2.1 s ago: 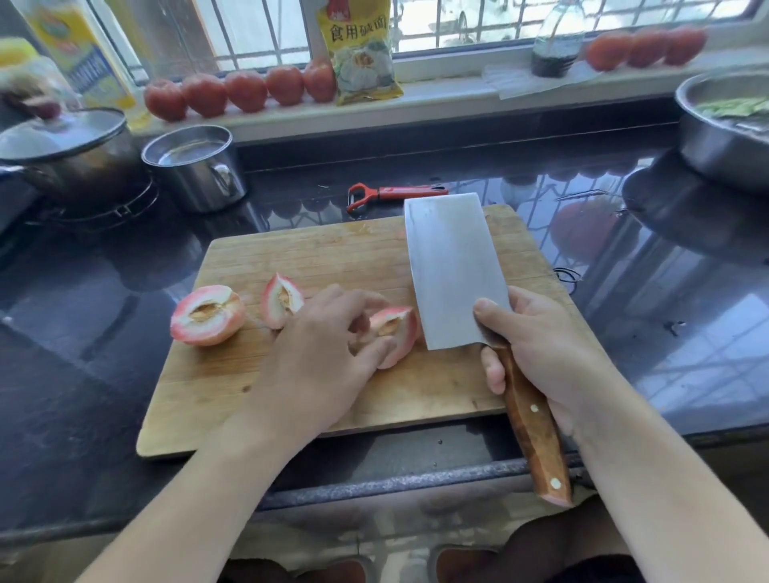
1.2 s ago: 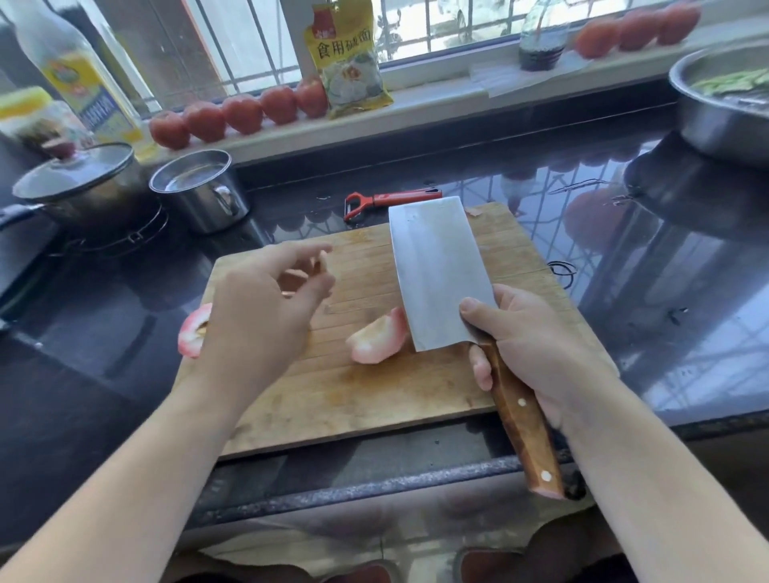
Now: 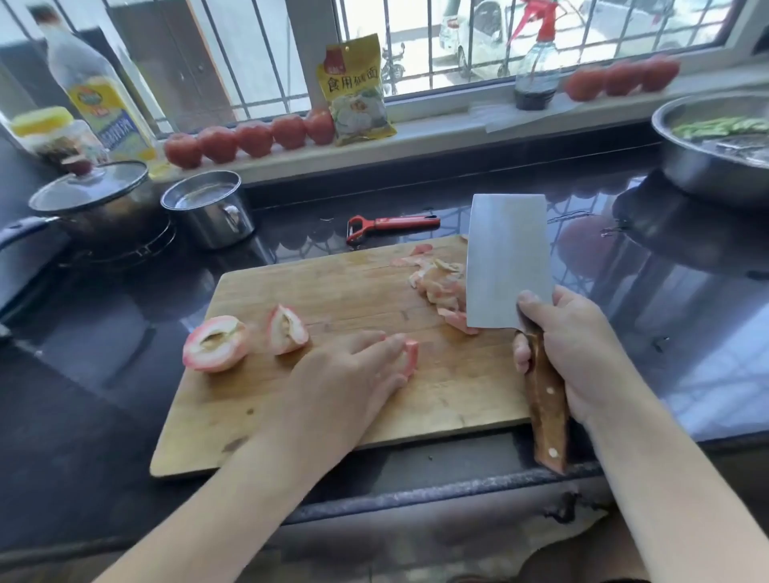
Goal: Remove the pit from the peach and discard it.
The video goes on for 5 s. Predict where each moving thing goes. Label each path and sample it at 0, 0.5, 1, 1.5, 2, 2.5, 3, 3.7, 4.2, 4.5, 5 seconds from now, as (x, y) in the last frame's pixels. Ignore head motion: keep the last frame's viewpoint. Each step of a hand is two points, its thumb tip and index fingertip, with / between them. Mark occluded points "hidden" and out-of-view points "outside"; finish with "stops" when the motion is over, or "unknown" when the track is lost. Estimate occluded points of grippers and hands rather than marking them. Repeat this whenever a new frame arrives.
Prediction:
cleaver with wooden handle: (517, 301) (475, 302) (467, 308) (468, 311) (428, 341) (427, 345) (424, 344) (424, 347) (425, 350) stops
peach quarter: (406, 358) (283, 258) (274, 273) (265, 286) stops
peach quarter: (286, 329) (286, 329) (286, 329) (359, 362) (351, 353) (351, 354) (349, 354) (359, 363) (360, 363) (359, 364) (366, 371)
left hand: (399, 383)/(402, 351) (301, 251)/(281, 257) (270, 308)/(311, 302) (376, 376)/(369, 340) (364, 369)/(355, 337) (369, 371)/(354, 339) (375, 367)/(350, 353) (366, 377)/(366, 333) (370, 377)/(368, 336) (374, 372)/(363, 329) (365, 372)/(366, 366)
right hand: (520, 289)/(506, 293) (482, 291)/(463, 291) (474, 294)/(457, 296) (476, 298)/(458, 305) (439, 326)/(420, 328) (437, 328)/(415, 331) (435, 326)/(413, 329) (437, 332)/(417, 339) (434, 332)/(415, 344) (436, 332)/(419, 343) (437, 331)/(419, 338)

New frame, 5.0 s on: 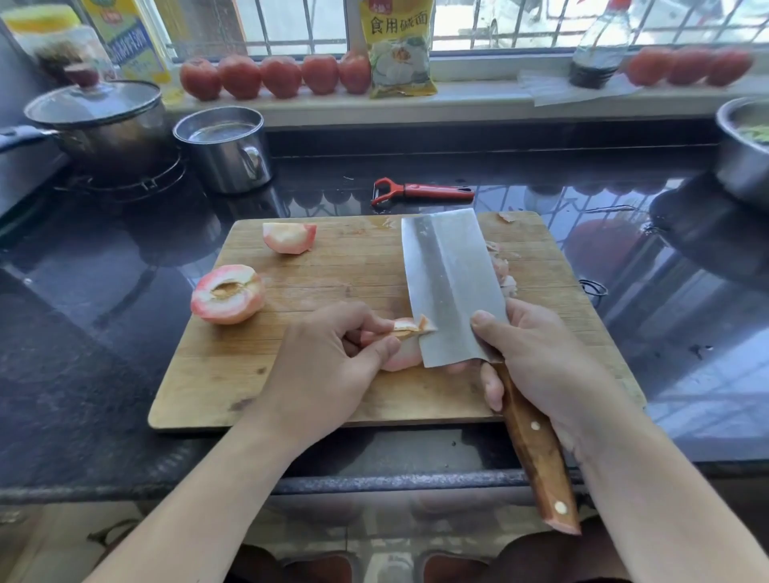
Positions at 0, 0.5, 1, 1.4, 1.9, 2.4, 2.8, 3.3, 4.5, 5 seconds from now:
cleaver with wooden handle: (466, 327) (465, 332) (464, 336) (461, 341) (446, 330) (527, 332) (492, 342) (492, 347) (481, 343) (475, 336)
peach quarter: (399, 343) (397, 344) (396, 346) (394, 348) (388, 350) (404, 355) (411, 354) (418, 354) (413, 355) (412, 356)
left hand: (391, 343)/(394, 337) (391, 343)/(394, 339) (394, 344)/(397, 337) (394, 344)/(400, 336) (390, 348)/(396, 338) (387, 289)/(396, 274) (392, 362)/(403, 344) (406, 353)/(410, 347) (408, 358)/(411, 356) (405, 359)/(409, 358)
right hand: (476, 310)/(454, 315) (472, 312)/(450, 315) (474, 315)/(453, 327) (469, 325)/(445, 329) (455, 316)/(436, 309) (538, 318)/(516, 330) (502, 325)/(486, 333) (505, 327)/(492, 337) (498, 325)/(485, 340) (488, 320)/(475, 328)

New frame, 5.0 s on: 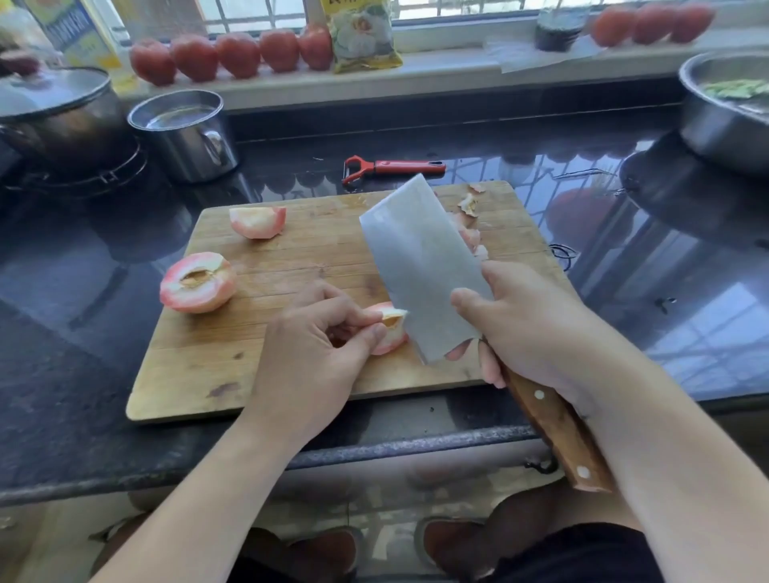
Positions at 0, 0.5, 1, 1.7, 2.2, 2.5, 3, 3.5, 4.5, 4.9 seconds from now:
cleaver with wooden handle: (446, 304) (437, 307) (440, 313) (434, 306) (418, 294) (432, 290) (474, 289) (455, 315) (441, 321) (428, 326)
peach quarter: (384, 328) (381, 330) (382, 330) (379, 332) (382, 335) (381, 331) (379, 328) (376, 338) (373, 342) (369, 345)
left hand: (380, 333)/(383, 331) (377, 332)/(377, 332) (374, 333)/(378, 333) (377, 335)/(379, 337) (377, 335)/(379, 337) (372, 333)/(375, 327) (364, 346)/(384, 301) (374, 345)/(371, 329) (373, 346)/(372, 330) (367, 342)/(366, 335)
right hand: (457, 288)/(446, 297) (451, 295)/(429, 296) (452, 300)/(432, 300) (444, 294)/(426, 291) (429, 283)/(415, 286) (442, 276)/(430, 279) (485, 271)/(466, 281) (466, 294)/(446, 297) (449, 304)/(432, 310) (438, 310)/(424, 320)

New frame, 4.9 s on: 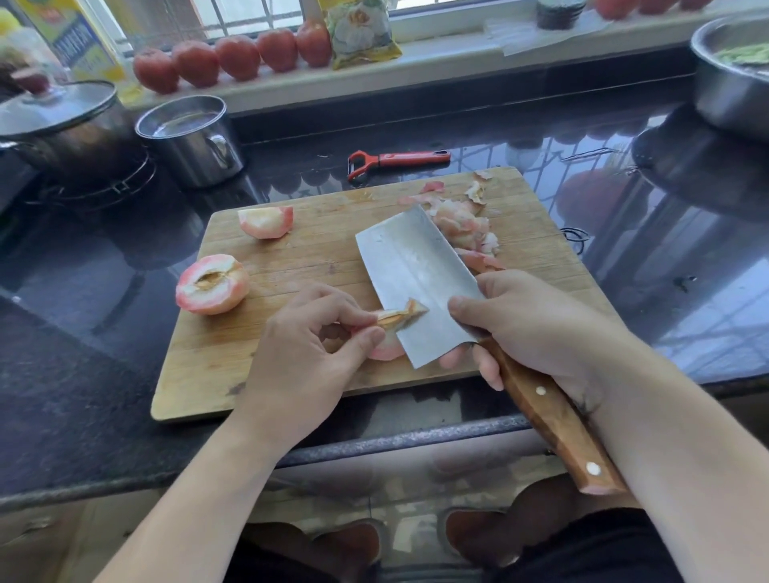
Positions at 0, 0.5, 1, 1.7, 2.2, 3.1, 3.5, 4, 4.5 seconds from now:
cleaver with wooden handle: (440, 316) (422, 300) (416, 298) (409, 276) (406, 279) (549, 230) (532, 234) (479, 241) (468, 250)
peach quarter: (382, 338) (384, 340) (384, 341) (391, 328) (383, 330) (378, 325) (378, 325) (371, 296) (287, 245)
brown peach pit sliver: (399, 315) (394, 313) (393, 316) (391, 299) (378, 307) (438, 189) hidden hidden hidden
left hand: (380, 336)/(378, 328) (376, 336)/(377, 335) (377, 335)/(378, 331) (384, 311)/(392, 296) (369, 317)/(394, 291) (447, 194)/(455, 190) (338, 211)/(337, 243) (384, 300)/(384, 263) (300, 233)/(284, 213)
right hand: (450, 300)/(436, 311) (436, 291)/(421, 297) (427, 290)/(418, 296) (424, 272)/(417, 277) (425, 284)/(415, 285) (561, 221)/(545, 230) (548, 218)/(532, 227) (489, 232)/(469, 235) (477, 235)/(459, 236)

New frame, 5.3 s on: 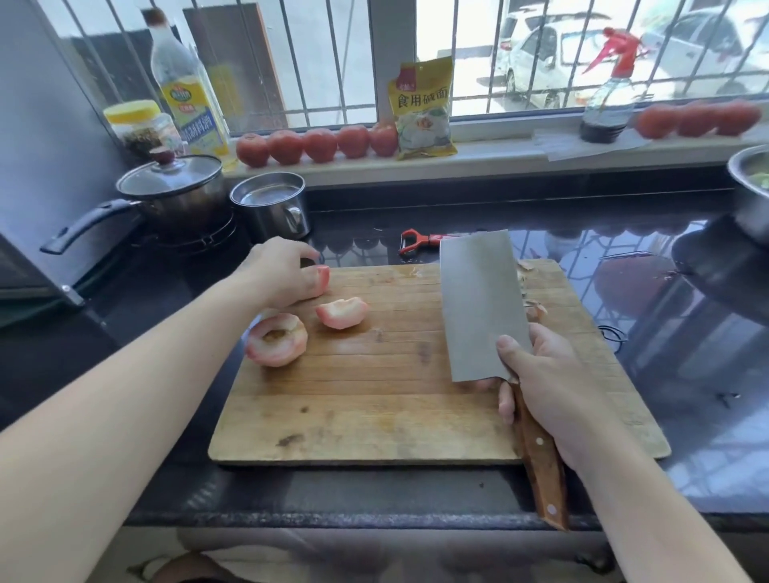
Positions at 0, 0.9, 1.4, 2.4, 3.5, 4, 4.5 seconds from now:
cleaver with wooden handle: (493, 346) (479, 347) (359, 335) (586, 333) (605, 305) (658, 335) (652, 309)
peach quarter: (315, 279) (298, 279) stops
peach quarter: (342, 313) (354, 308) (255, 239) (354, 290) hidden hidden hidden
left hand: (329, 272)/(321, 260) (361, 323)/(363, 299) (256, 233)/(259, 221) (356, 298)/(347, 280) (400, 224)/(461, 165) (446, 304)/(511, 267) (462, 260)/(489, 248)
right hand: (503, 331)/(486, 327) (496, 350)/(467, 323) (375, 328)/(365, 343) (596, 316)/(580, 330) (678, 307)/(628, 277) (732, 354)/(686, 310) (729, 340)/(687, 299)

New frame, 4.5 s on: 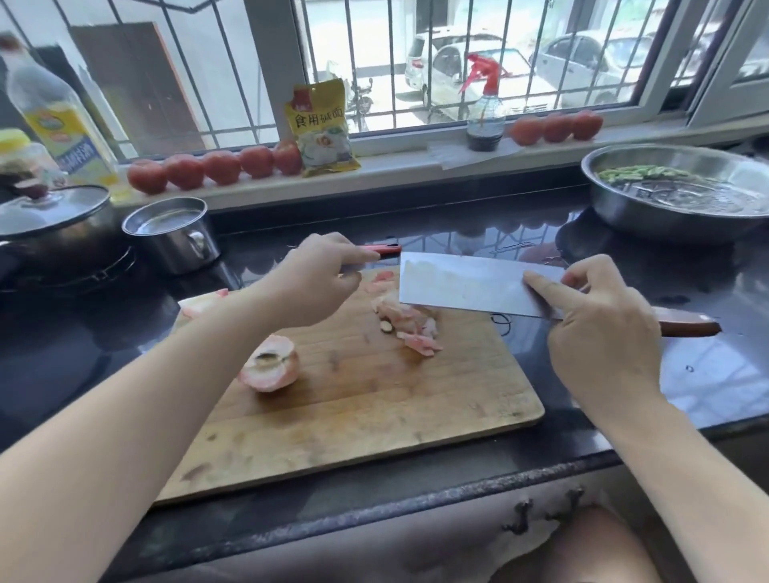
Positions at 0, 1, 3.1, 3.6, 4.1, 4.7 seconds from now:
cleaver with wooden handle: (517, 292) (373, 347) hidden hidden (318, 363) (306, 353)
peach half: (268, 363) (295, 373) (289, 396) (254, 363) (282, 391) (280, 393)
left hand: (355, 268)/(380, 254) (302, 349)/(296, 338) (318, 394)/(314, 378) (303, 350)/(298, 347) (316, 384)/(304, 371) (319, 392)/(303, 375)
right hand: (573, 310)/(539, 280) (388, 342)/(406, 370) unknown

